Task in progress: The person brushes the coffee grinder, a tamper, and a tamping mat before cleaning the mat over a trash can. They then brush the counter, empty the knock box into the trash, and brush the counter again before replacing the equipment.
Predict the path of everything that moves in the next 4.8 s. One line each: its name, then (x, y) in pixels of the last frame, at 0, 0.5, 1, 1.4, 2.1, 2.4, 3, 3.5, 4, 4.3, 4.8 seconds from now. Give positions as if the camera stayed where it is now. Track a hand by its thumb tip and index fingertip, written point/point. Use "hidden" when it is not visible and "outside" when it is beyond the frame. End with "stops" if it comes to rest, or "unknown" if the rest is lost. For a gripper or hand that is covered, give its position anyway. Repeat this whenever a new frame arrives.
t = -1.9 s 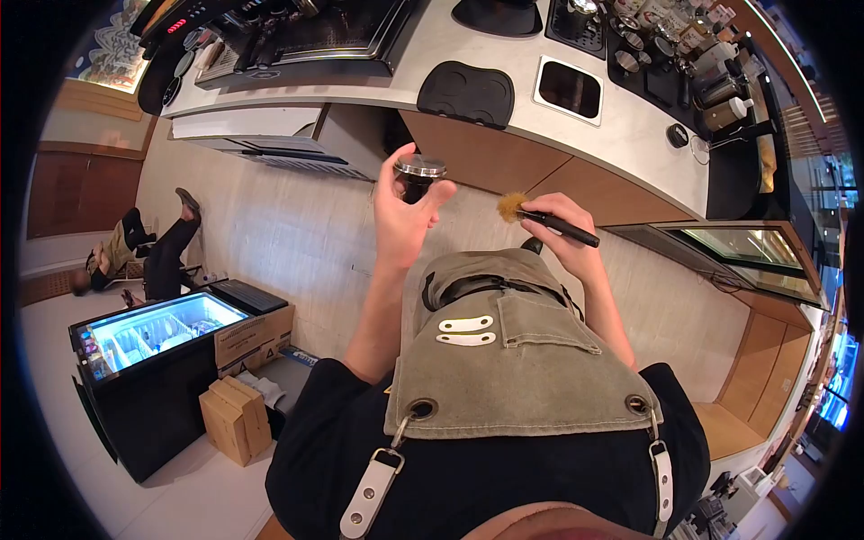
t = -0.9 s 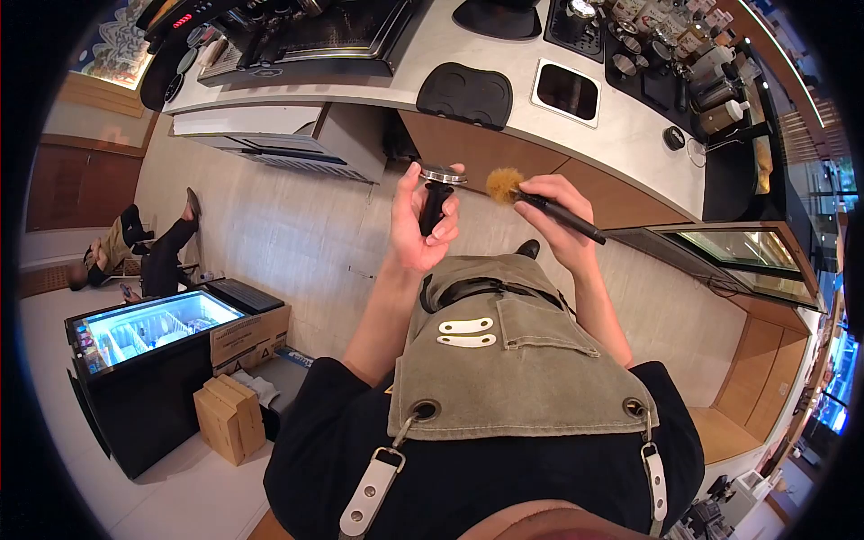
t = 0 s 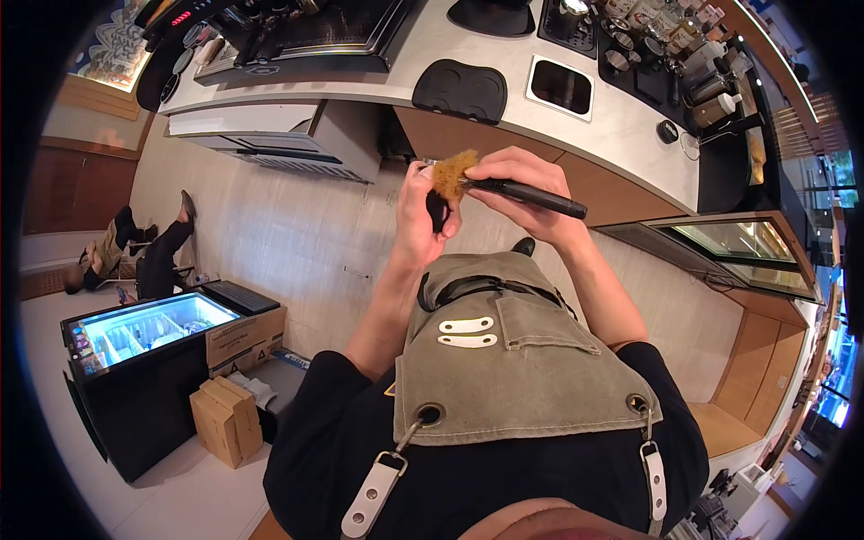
steel coffee tamper with black handle: (437, 200) (453, 192) (442, 200) (425, 195) (419, 205) (423, 214) (421, 193) (436, 207) (457, 213) (486, 209) (697, 146)
black-handled brush with tan bristles: (506, 190) (527, 193) (523, 203) (537, 213) (526, 207) (496, 212) (531, 183) (570, 145) (502, 129) (538, 229) (645, 240)
left hand: (421, 166)/(443, 174) (428, 165)/(473, 180) (405, 167)/(473, 177) (392, 168)/(438, 157) (403, 173)/(435, 184) (414, 175)/(429, 181) (392, 165)/(458, 172) (403, 188)/(438, 184) (440, 199)/(439, 188) (473, 202)/(461, 195) (639, 138)/(637, 126)
right hand: (480, 194)/(476, 171) (501, 194)/(497, 178) (519, 215)/(517, 203) (514, 217)/(516, 199) (492, 209)/(501, 185) (464, 212)/(461, 188) (505, 190)/(506, 169) (542, 158)/(540, 143) (480, 164)/(481, 155) (531, 245)/(530, 236) (636, 237)/(638, 228)

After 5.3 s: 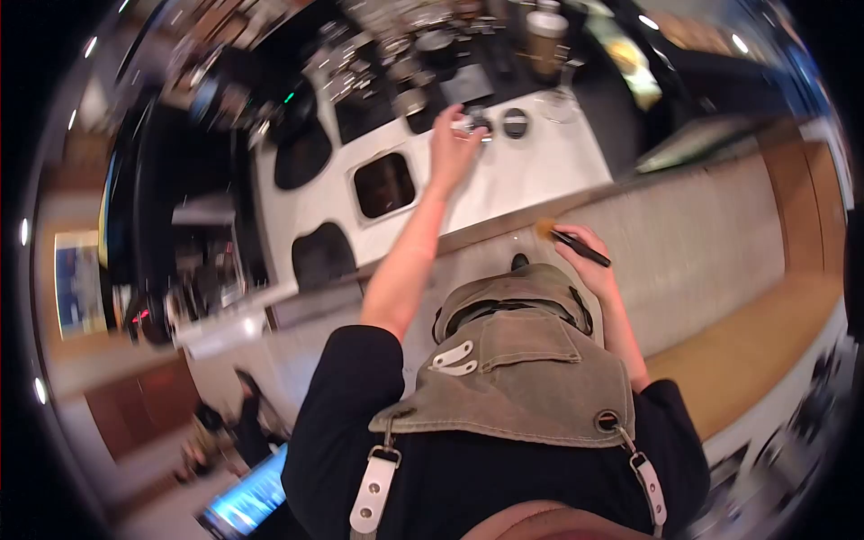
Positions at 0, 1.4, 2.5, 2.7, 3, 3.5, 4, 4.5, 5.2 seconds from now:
steel coffee tamper with black handle: (474, 128) (456, 153) stops
black-handled brush with tan bristles: (572, 243) (304, 403) (305, 442) (284, 428) (294, 443) (295, 432) (283, 423) (280, 406) (297, 426)
black rubber tamping mat: (323, 255) (319, 416) (339, 433) (329, 437) (329, 438) (316, 430) (309, 432) (299, 430) (278, 432)
left hand: (479, 133)/(460, 113) (317, 424)/(311, 403) (332, 446)/(320, 422) (328, 452)/(315, 426) (326, 453)/(309, 424) (331, 445)/(300, 420) (328, 446)/(298, 426) (322, 445)/(289, 423) (304, 446)/(272, 430)
right hand: (558, 244)/(558, 228) (312, 414)/(305, 411) (297, 438)/(290, 440) (290, 431)/(284, 433) (293, 445)/(285, 443) (290, 428)/(282, 426) (281, 425)/(274, 424) (296, 425)/(288, 422) (312, 443)/(307, 445)

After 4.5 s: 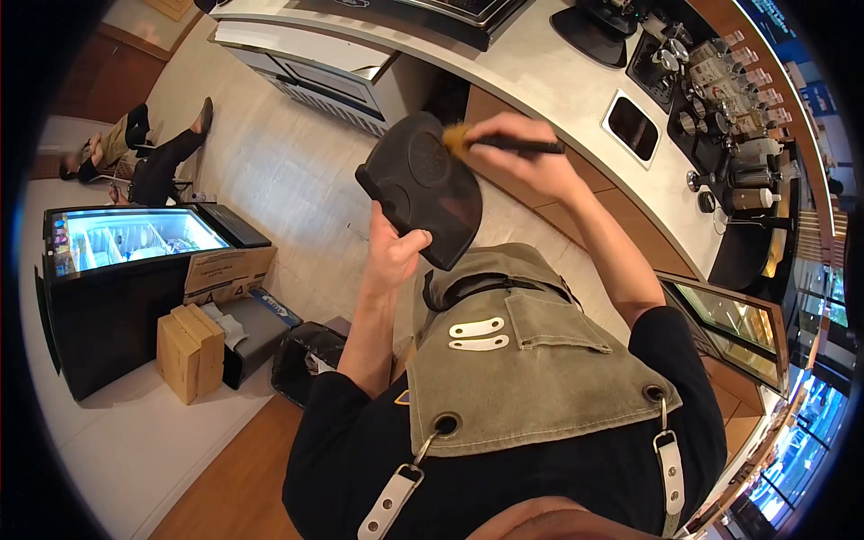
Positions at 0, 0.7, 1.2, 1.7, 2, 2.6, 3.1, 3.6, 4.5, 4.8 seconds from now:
black-handled brush with tan bristles: (501, 142) (502, 186) (490, 249) (524, 221) (554, 124) (499, 147) (521, 213) (481, 176) (453, 215) (474, 214)
black rubber tamping mat: (421, 189) (395, 160) (420, 147) (445, 167) (467, 184) (462, 169) (424, 172) (439, 179) (427, 175) (434, 181)
left hand: (425, 237)/(407, 169) (405, 215)/(374, 149) (419, 201)/(383, 142) (437, 226)/(412, 154) (460, 222)/(441, 154) (459, 196)/(440, 141) (409, 161)/(397, 136) (421, 166)/(414, 161) (387, 175)/(415, 161) (388, 174)/(414, 164)
right hand: (470, 182)/(462, 167) (480, 225)/(467, 220) (496, 219)/(482, 214) (508, 202)/(504, 189) (524, 146)/(517, 129) (480, 168)/(477, 161) (504, 225)/(501, 216) (465, 187)/(464, 170) (443, 217)/(440, 203) (459, 228)/(455, 210)

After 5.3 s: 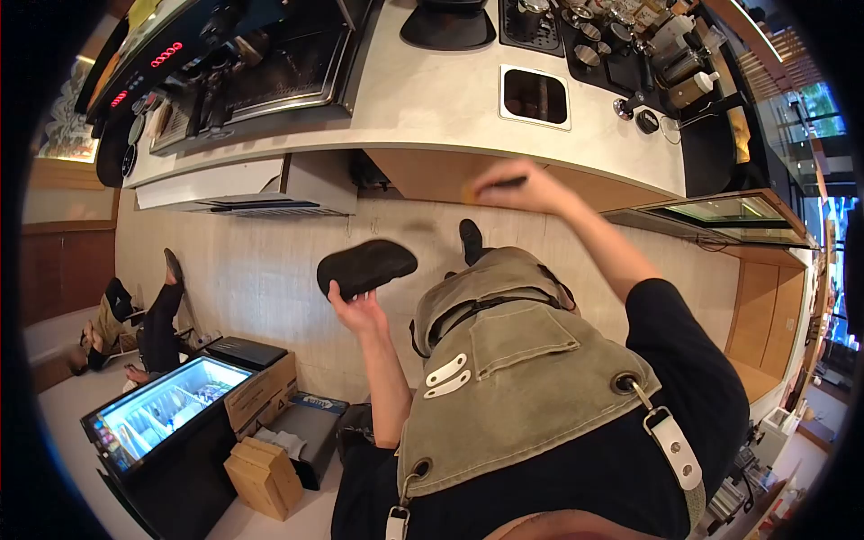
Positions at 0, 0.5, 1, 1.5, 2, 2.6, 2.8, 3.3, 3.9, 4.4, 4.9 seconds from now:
black-handled brush with tan bristles: (494, 185) (462, 129) (401, 139) (384, 49) (371, 163) (412, 195) (453, 111) (483, 215) (535, 234) (563, 231) (609, 129)
black rubber tamping mat: (366, 267) (391, 311) (374, 285) (350, 299) (326, 295) (327, 297) (331, 282) (334, 232) (262, 180) (251, 178) (251, 178)
left hand: (331, 283)/(338, 272) (363, 316)/(368, 318) (352, 301)/(358, 300) (328, 307)/(332, 307) (307, 297)/(312, 298) (307, 299)/(312, 301) (312, 285)/(314, 290) (305, 245)/(307, 243) (231, 195)/(238, 194) (239, 192)/(232, 206) (366, 265)/(364, 281)
right hand: (487, 196)/(476, 186) (462, 134)/(459, 132) (409, 131)/(400, 128) (382, 53)/(375, 44) (364, 162)/(355, 156) (405, 186)/(402, 182) (437, 121)/(437, 116) (471, 213)/(471, 207) (518, 237)/(517, 232) (551, 224)/(555, 217) (602, 125)/(606, 114)

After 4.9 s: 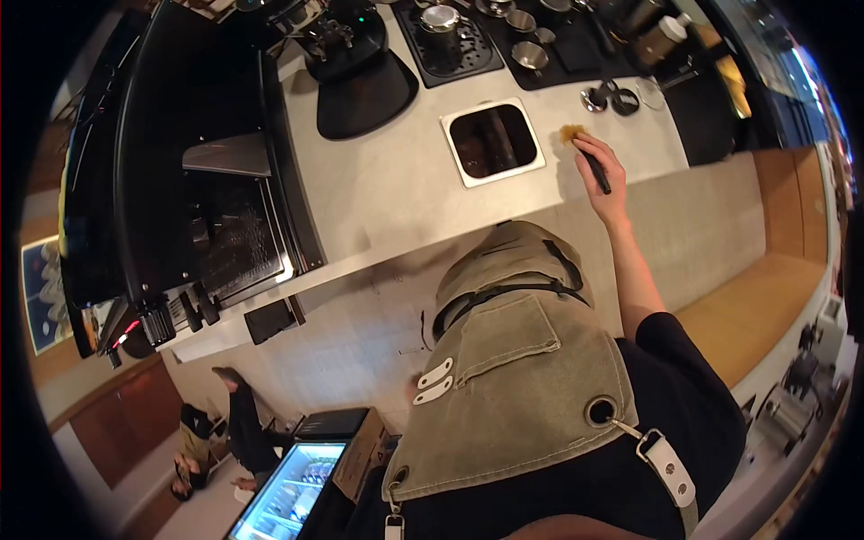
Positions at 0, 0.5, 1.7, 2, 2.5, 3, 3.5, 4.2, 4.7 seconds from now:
black-handled brush with tan bristles: (587, 157) (567, 135) (566, 130) (566, 130) (566, 130) (566, 130) (566, 146) (546, 511) outside
black notched grinder catch tray: (367, 101) (367, 101) (377, 98) (376, 113) (405, 126) (432, 204) (449, 348) (537, 512) outside
left hand: (405, 357)/(409, 368) (345, 87)/(353, 93) (329, 58)/(336, 69) (330, 63)/(335, 67) (349, 162)/(325, 157) (440, 265)/(426, 242) (478, 401)/(456, 388) (562, 518)/(550, 515) outside/(551, 539)
right hand: (579, 159)/(578, 143) (581, 147)/(556, 132) (378, 119)/(373, 133) (383, 135)/(377, 153) (425, 160)/(414, 178) (564, 187)/(542, 178) (579, 142)/(566, 143) (557, 514)/(548, 523) outside

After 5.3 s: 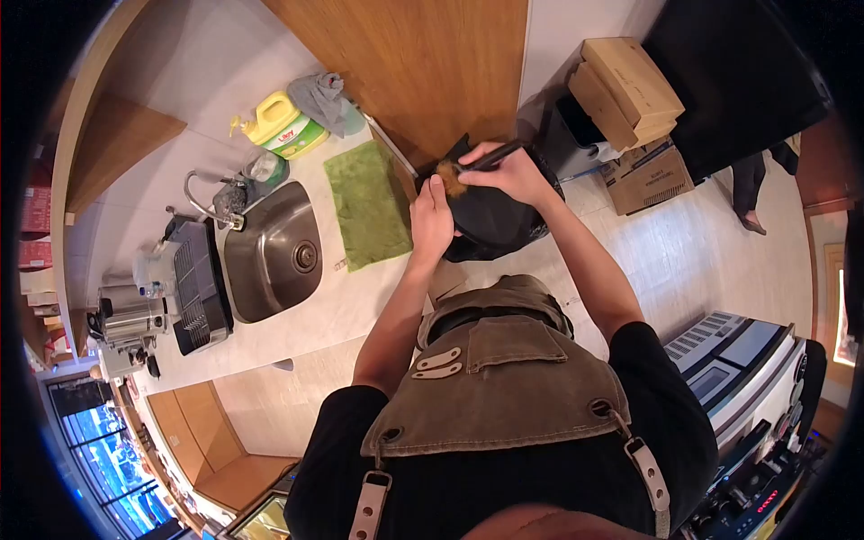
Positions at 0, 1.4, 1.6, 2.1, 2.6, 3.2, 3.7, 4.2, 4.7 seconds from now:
black-handled brush with tan bristles: (478, 163) (466, 198) (538, 127) (529, 108) (446, 177) (483, 124) (434, 191) (578, 91) (535, 150)
black notched grinder catch tray: (483, 200) (392, 170) (396, 167) (429, 165) (453, 168) (436, 165) (436, 156) (425, 163) (430, 161)
left hand: (432, 175)/(443, 186) (351, 173)/(362, 176) (358, 173)/(360, 170) (376, 161)/(382, 175) (396, 161)/(400, 171) (393, 162)/(397, 176) (367, 149)/(381, 160) (355, 146)/(366, 159) (358, 147)/(368, 160)
right hand: (474, 154)/(477, 146) (451, 197)/(452, 191) (513, 133)/(513, 124) (501, 112)/(506, 108) (440, 175)/(441, 158) (460, 122)/(471, 117) (412, 200)/(420, 189) (549, 84)/(559, 81) (503, 143)/(516, 131)

